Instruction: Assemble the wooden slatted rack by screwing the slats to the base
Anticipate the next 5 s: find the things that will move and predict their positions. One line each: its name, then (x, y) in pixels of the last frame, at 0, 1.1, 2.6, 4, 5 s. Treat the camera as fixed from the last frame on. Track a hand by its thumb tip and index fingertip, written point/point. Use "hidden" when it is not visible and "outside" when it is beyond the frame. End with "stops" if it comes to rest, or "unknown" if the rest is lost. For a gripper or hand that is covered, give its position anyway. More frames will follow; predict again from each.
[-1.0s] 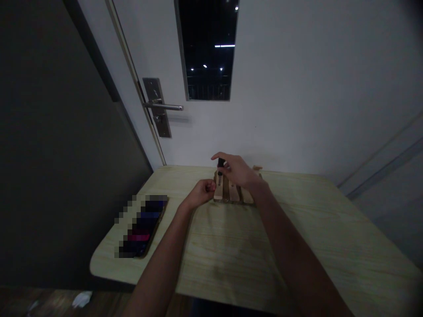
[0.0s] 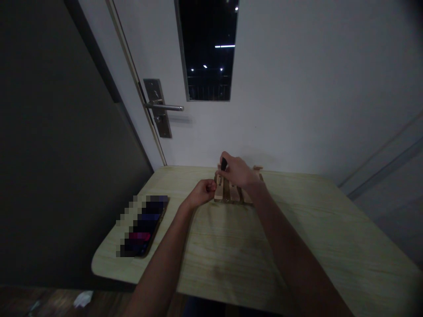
left hand: (220, 195)/(212, 193) (219, 196)/(212, 192) (219, 194)/(213, 193) (218, 194)/(213, 193) (220, 176)/(218, 160)
right hand: (221, 173)/(220, 165) (220, 175)/(217, 165) (220, 173)/(218, 166) (222, 171)/(221, 165) (220, 164)/(221, 159)

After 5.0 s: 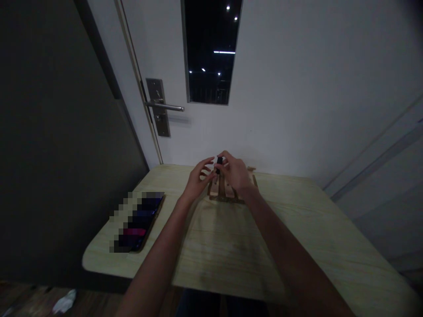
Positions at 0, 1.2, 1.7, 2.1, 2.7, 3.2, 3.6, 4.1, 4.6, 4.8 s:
left hand: (216, 175)/(214, 160) (227, 166)/(221, 162) (223, 167)/(224, 160) (221, 169)/(222, 156) stops
right hand: (217, 164)/(217, 159) (250, 182)/(253, 178) stops

